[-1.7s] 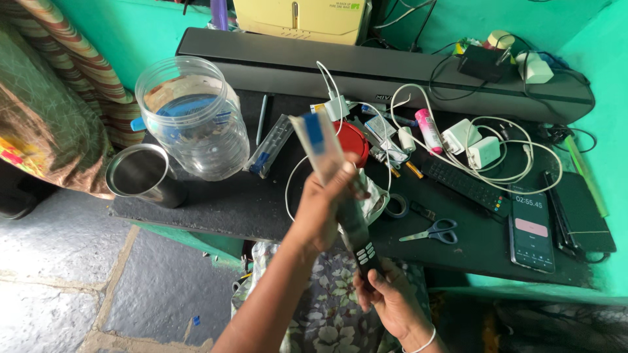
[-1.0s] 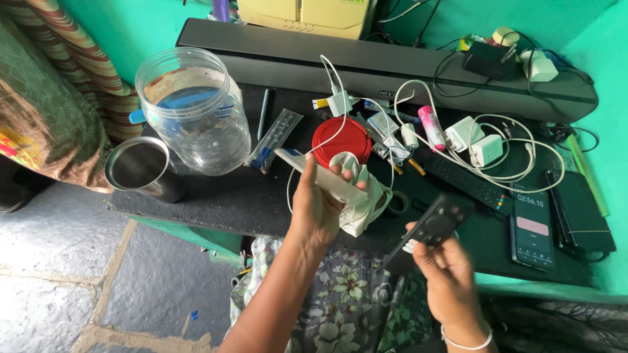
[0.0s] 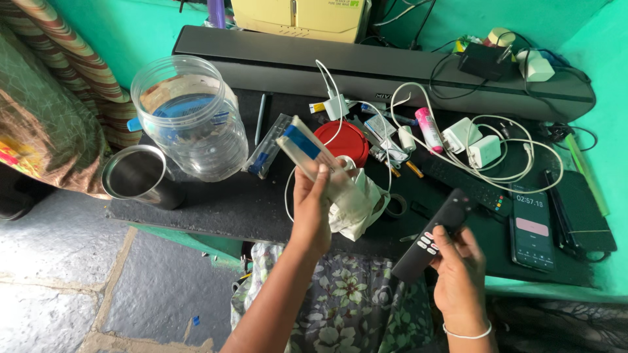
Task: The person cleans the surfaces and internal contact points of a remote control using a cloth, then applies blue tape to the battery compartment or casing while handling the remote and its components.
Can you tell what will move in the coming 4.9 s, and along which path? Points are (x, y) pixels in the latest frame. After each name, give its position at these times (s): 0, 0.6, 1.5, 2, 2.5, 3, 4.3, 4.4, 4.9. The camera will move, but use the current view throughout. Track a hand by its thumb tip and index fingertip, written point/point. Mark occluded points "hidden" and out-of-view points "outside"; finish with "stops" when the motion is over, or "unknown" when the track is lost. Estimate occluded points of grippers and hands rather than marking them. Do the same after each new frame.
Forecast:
slim black remote with white buttons: (432, 236) (405, 215) (420, 212) (409, 217) (381, 219) (389, 238) (359, 228) (358, 226) (357, 198)
clear plastic remote sleeve with blue tape: (319, 165) (323, 183) (317, 198) (309, 197) (304, 194) (295, 176) (329, 180) (329, 178) (352, 187)
left hand: (325, 169)/(327, 161) (340, 180)/(345, 166) (334, 189)/(334, 173) (326, 187)/(329, 175) (323, 185)/(328, 176) (306, 170)/(318, 163) (358, 190)/(364, 202) (357, 192)/(365, 198) (383, 208)/(388, 219)
right hand: (439, 228)/(438, 222) (421, 208)/(416, 207) (436, 209)/(432, 212) (430, 214)/(415, 215) (396, 223)/(389, 233) (416, 250)/(413, 226) (374, 274)/(388, 244) (377, 282)/(387, 249) (383, 255)/(391, 234)

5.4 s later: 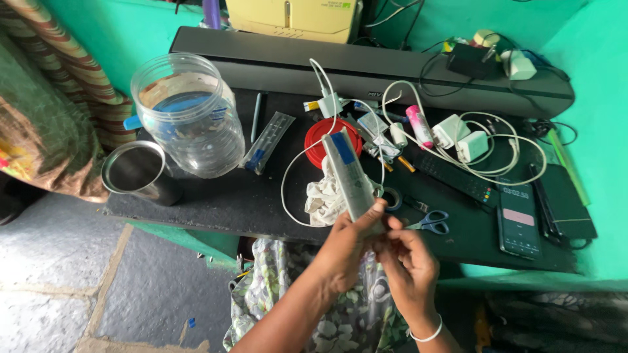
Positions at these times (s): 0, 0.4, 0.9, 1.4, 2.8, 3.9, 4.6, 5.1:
slim black remote with white buttons: (354, 188) (367, 199) (357, 185) (363, 170) (366, 187) (331, 184) (298, 200) (280, 213)
clear plastic remote sleeve with blue tape: (351, 182) (366, 196) (357, 184) (363, 169) (366, 185) (331, 181) (299, 198) (280, 211)
crumpled white cloth: (331, 196) (331, 196) (331, 196) (331, 196) (331, 196) (331, 196) (340, 197) (283, 162)
left hand: (379, 203)/(386, 211) (385, 220)/(396, 216) (351, 192)/(368, 202) (329, 196)/(306, 159) (365, 212)/(358, 170) (341, 202)/(327, 171) (311, 182)/(300, 165) (292, 199)/(274, 170)
right hand: (386, 243)/(390, 234) (383, 261)/(384, 255) (399, 214)/(399, 210) (429, 147)/(423, 148) (382, 172)/(387, 165) (343, 190)/(336, 184) (355, 228)/(368, 195) (295, 204)/(293, 167)

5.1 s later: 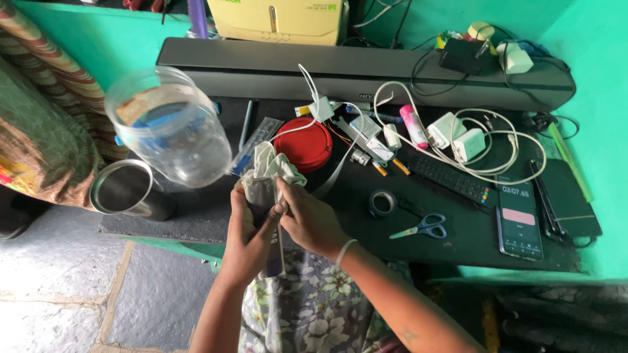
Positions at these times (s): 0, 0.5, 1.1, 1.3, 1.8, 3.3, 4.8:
slim black remote with white buttons: (267, 224) (303, 216) (339, 209) (332, 211) (326, 213) (340, 213) (340, 213)
clear plastic remote sleeve with blue tape: (267, 222) (302, 216) (337, 210) (332, 211) (327, 212) (339, 213) (339, 213)
crumpled white cloth: (274, 169) (271, 184) stops
roll of blue tape: (383, 203) (389, 206) (394, 203) (395, 203) (394, 203) (411, 207) (374, 238)
left hand: (279, 209)/(259, 180) (352, 223)/(353, 207) (359, 214)/(366, 197) (360, 213)/(365, 197) (356, 213)/(362, 197) (389, 226)/(387, 204) (388, 264)/(376, 214)
right hand: (284, 212)/(280, 175) (384, 219)/(390, 193) (385, 216)/(395, 192) (384, 216)/(393, 193) (382, 216)/(394, 190) (408, 223)/(433, 194) (385, 250)/(379, 227)

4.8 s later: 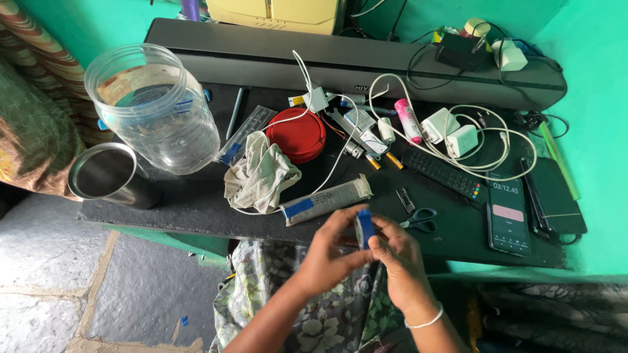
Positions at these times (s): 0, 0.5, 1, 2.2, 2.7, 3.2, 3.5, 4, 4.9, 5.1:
roll of blue tape: (364, 229) (325, 209) (327, 214) (322, 229) (324, 229) (329, 217) (366, 229) (409, 219) (388, 221) (387, 220)
small blue-handled scissors: (416, 221) (410, 227) (401, 239) (335, 262) (346, 259) (408, 224) (397, 219) stops
left hand: (378, 254)/(367, 204) (309, 209)/(331, 194) (310, 218)/(321, 201) (322, 229)/(316, 211) (324, 229)/(317, 212) (334, 232)/(314, 201) (362, 248)/(345, 206) (363, 187)/(356, 183) (357, 190)/(351, 187) (355, 188)/(360, 176)
right hand: (375, 240)/(369, 217) (423, 242)/(417, 218) (417, 251)/(414, 232) (357, 271)/(345, 251) (356, 270)/(349, 252) (421, 230)/(418, 222) (366, 270)/(378, 209) (399, 238)/(413, 200) (379, 238)/(391, 204) (378, 237)/(390, 203)

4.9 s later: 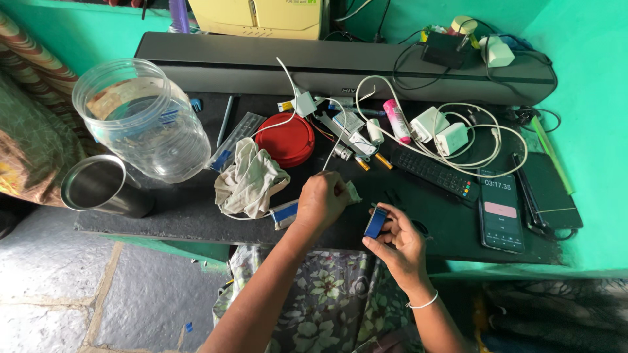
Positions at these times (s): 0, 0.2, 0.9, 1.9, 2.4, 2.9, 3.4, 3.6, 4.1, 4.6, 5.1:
slim black remote with white buttons: hidden hidden hidden (322, 299) (322, 303) (321, 302) (304, 304) (300, 304) (304, 307) (304, 309) (309, 295)
clear plastic remote sleeve with blue tape: (315, 204) (315, 204) (309, 206) (312, 299) (315, 304) (313, 304) (295, 307) (291, 308) (293, 311) (291, 313) (297, 296)
roll of blue tape: (376, 223) (375, 222) (375, 222) (379, 221) (383, 227) (379, 234) (365, 246) (354, 252) (344, 272) hidden hidden
left hand: (345, 193)/(339, 190) (342, 190)/(347, 179) (345, 206)/(342, 191) (323, 252)/(344, 261) (326, 267)/(339, 269) (323, 264)/(339, 255) (298, 253)/(315, 243) (302, 254)/(313, 243) (289, 250)/(322, 247) (314, 266)/(322, 254) (324, 256)/(332, 244)
right hand: (367, 240)/(379, 206) (366, 239)/(378, 205) (367, 239)/(380, 205) (373, 238)/(379, 206) (376, 243)/(382, 210) (370, 254)/(380, 214) (354, 268)/(363, 226) (348, 272)/(351, 231) (319, 271)/(326, 255) (324, 268)/(325, 266) (326, 273)/(332, 271)

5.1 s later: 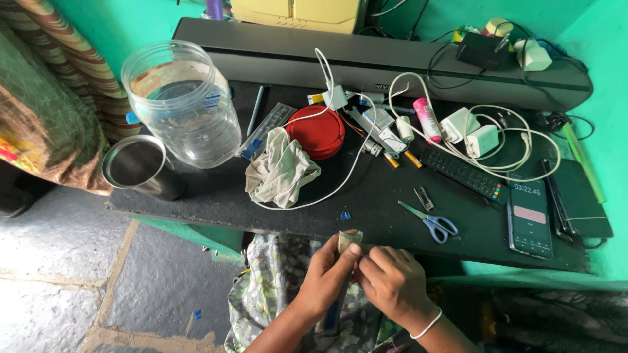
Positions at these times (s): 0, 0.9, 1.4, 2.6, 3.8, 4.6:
slim black remote with white buttons: (339, 286) (350, 228) hidden hidden (363, 193) (363, 193)
clear plastic remote sleeve with blue tape: (339, 284) (354, 225) (367, 186) stops
roll of blue tape: hidden (391, 203) (387, 200) (401, 211) (399, 225) (400, 229)
left hand: (354, 248)/(360, 238) (367, 195)/(357, 192) (369, 195)/(370, 192) (387, 215)/(389, 197) (383, 236)/(383, 219) (375, 231)/(382, 219)
right hand: (356, 266)/(363, 264) (402, 203)/(397, 186) (395, 205)/(391, 190) (411, 201)/(400, 189) (408, 212)/(394, 206) (407, 215)/(392, 209)

